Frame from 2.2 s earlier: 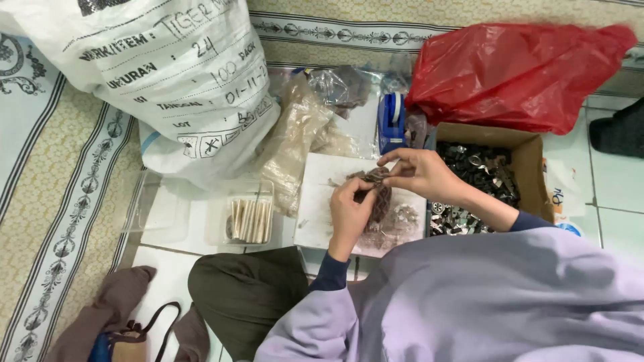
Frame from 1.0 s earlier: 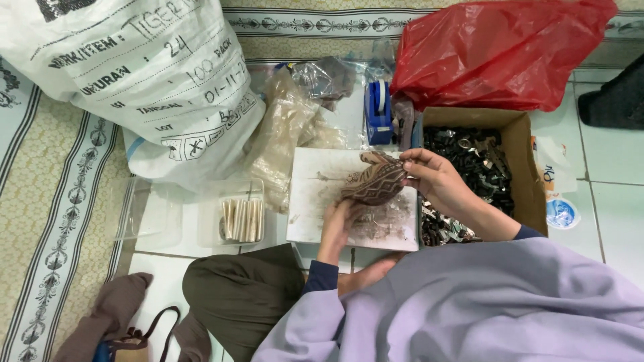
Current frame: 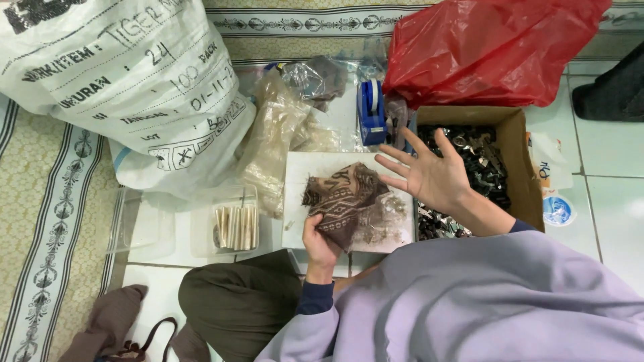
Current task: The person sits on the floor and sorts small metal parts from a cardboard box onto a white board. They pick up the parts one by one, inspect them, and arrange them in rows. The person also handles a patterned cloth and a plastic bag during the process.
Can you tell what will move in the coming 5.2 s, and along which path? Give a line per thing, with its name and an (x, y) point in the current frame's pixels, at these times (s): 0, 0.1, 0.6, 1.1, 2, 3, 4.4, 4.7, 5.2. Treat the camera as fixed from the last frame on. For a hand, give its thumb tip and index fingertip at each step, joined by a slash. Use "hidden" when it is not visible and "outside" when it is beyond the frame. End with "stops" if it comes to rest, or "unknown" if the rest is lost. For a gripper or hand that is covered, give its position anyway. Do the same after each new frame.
brown patterned cloth: (343, 201) (344, 204) (353, 205) (347, 207) (348, 222) (342, 212) (343, 211) (345, 217) (344, 206)
left hand: (321, 215)/(332, 198) (324, 225)/(333, 201) (358, 209)/(363, 204) (358, 201)/(364, 223) (324, 219)/(339, 206) (347, 200)/(335, 184) (348, 203)/(342, 192) (340, 201)/(347, 191) (357, 202)/(342, 199)
right hand: (440, 127)/(403, 129) (441, 131)/(393, 131) (439, 142)/(378, 144) (425, 164)/(366, 160) (433, 158)/(373, 157) (434, 162)/(377, 158) (412, 179)/(356, 184) (417, 179)/(359, 184) (421, 172)/(365, 180)

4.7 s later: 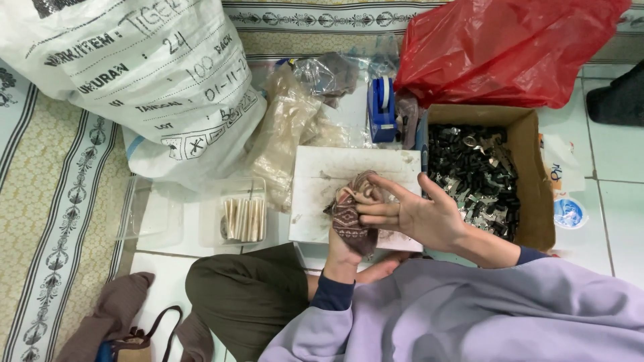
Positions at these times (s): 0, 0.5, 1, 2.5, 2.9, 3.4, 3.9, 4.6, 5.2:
brown patterned cloth: (353, 212) (352, 201) (349, 213) (360, 202) (366, 206) (359, 210) (367, 208) (382, 207) (396, 193)
left hand: (349, 196)/(355, 187) (365, 197)/(351, 194) (354, 194)/(357, 180) (344, 204)/(357, 208) (381, 204)/(381, 226) (360, 194)/(368, 191) (380, 213)/(388, 221) (350, 192)/(355, 199) (271, 187)/(314, 153)
right hand: (428, 174)/(369, 178) (432, 168)/(375, 175) (432, 165)/(375, 175) (401, 197)/(363, 222) (388, 222)/(402, 222) (383, 215)/(371, 213) (382, 224)/(377, 211) (402, 202)/(389, 211) (400, 202)/(385, 194)

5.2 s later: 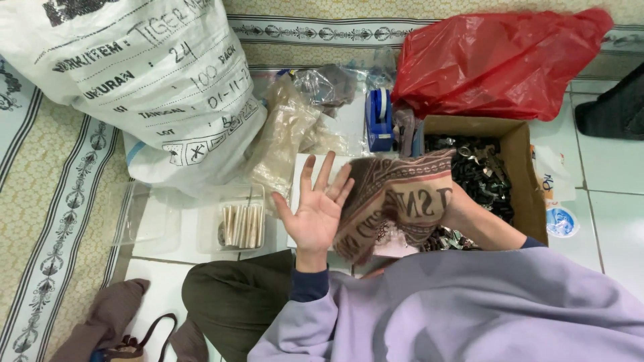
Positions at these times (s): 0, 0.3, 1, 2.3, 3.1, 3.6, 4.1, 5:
brown patterned cloth: (392, 198) (398, 201) (401, 212) (411, 193) (398, 198) (390, 215) (393, 215) (381, 203)
left hand: (271, 191)/(314, 159) (293, 221)/(327, 170) (320, 270)/(324, 183) (304, 251)/(325, 185) (317, 252)/(355, 192) (321, 254)/(364, 191) (318, 243)/(358, 188) (330, 233)/(388, 210)
right hand: (397, 207)/(383, 200) (399, 206)/(387, 193) (395, 208)/(381, 195) (423, 191)/(405, 175) (398, 213)/(391, 199) (399, 208)/(410, 232) (396, 210)/(386, 217) (383, 218)/(397, 224)

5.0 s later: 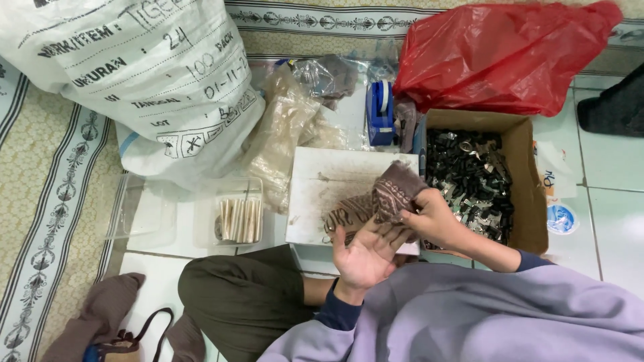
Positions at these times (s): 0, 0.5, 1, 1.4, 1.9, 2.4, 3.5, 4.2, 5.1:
brown patterned cloth: (385, 201) (395, 209) (384, 210) (399, 201) (377, 216) (396, 209) (364, 203) (367, 195) (344, 130)
left hand: (332, 231)/(392, 209) (336, 234)/(399, 209) (336, 230)/(395, 211) (351, 210)/(392, 251) (391, 227)/(358, 264) (383, 210)/(355, 269) (341, 193)/(337, 194) (362, 192)/(357, 188) (411, 165)/(411, 149)
right hand: (387, 217)/(401, 224) (405, 191)/(423, 206) (401, 198)/(414, 219) (413, 187)/(423, 203) (391, 209)/(400, 228) (407, 192)/(426, 206) (403, 207)/(401, 202) (372, 197)/(372, 191) (435, 159)/(429, 145)

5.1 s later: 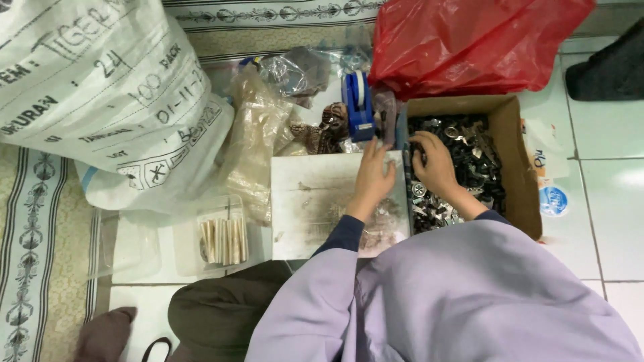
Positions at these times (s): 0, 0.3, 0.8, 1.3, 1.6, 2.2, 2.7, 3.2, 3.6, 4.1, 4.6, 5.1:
left hand: (392, 163)/(389, 145) (444, 202)/(446, 186) (424, 216)/(426, 199) (419, 239)/(432, 198) (415, 219)/(424, 191) (434, 224)/(425, 219) (430, 223)/(433, 193) (427, 235)/(416, 235) (435, 237)/(437, 214) (414, 212)/(420, 205) (403, 210)/(413, 198) (426, 210)/(428, 203)
right hand: (416, 152)/(409, 138) (451, 199)/(455, 175) (445, 233)/(444, 211) (433, 235)/(442, 205) (444, 216)/(446, 201) (449, 214)/(446, 212) (439, 220)/(435, 205) (446, 214)/(447, 225) (441, 227)/(439, 223) (442, 226)/(439, 217) (435, 223)/(435, 201) (442, 220)/(442, 209)

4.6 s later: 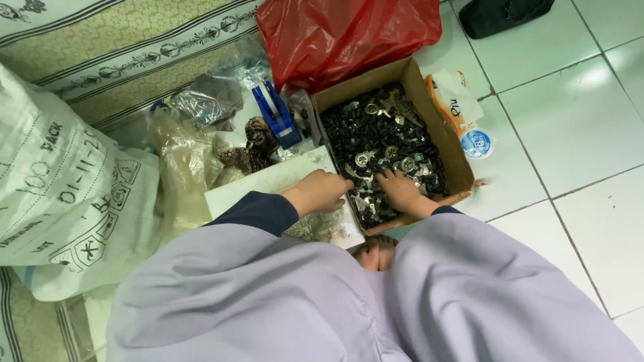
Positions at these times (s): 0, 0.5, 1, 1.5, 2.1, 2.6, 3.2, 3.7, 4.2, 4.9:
small shiny round metal part: hidden hidden hidden (364, 164) (296, 182) (288, 180) stops
left hand: (341, 200)/(348, 186) (373, 189)/(375, 181) (368, 192)/(372, 177) (368, 171)/(368, 160) (302, 183)/(300, 174) (296, 207)/(292, 186) (304, 204)/(297, 177) (309, 193)/(300, 170) (374, 186)/(371, 168) (366, 179)/(366, 174)
right hand: (387, 197)/(380, 177) (396, 191)/(393, 181) (390, 180)/(389, 177) (370, 170)/(371, 162) (319, 190)/(309, 183) (310, 204)/(298, 186) (309, 207)/(300, 183) (318, 190)/(306, 173) (384, 180)/(381, 151) (381, 193)/(379, 174)

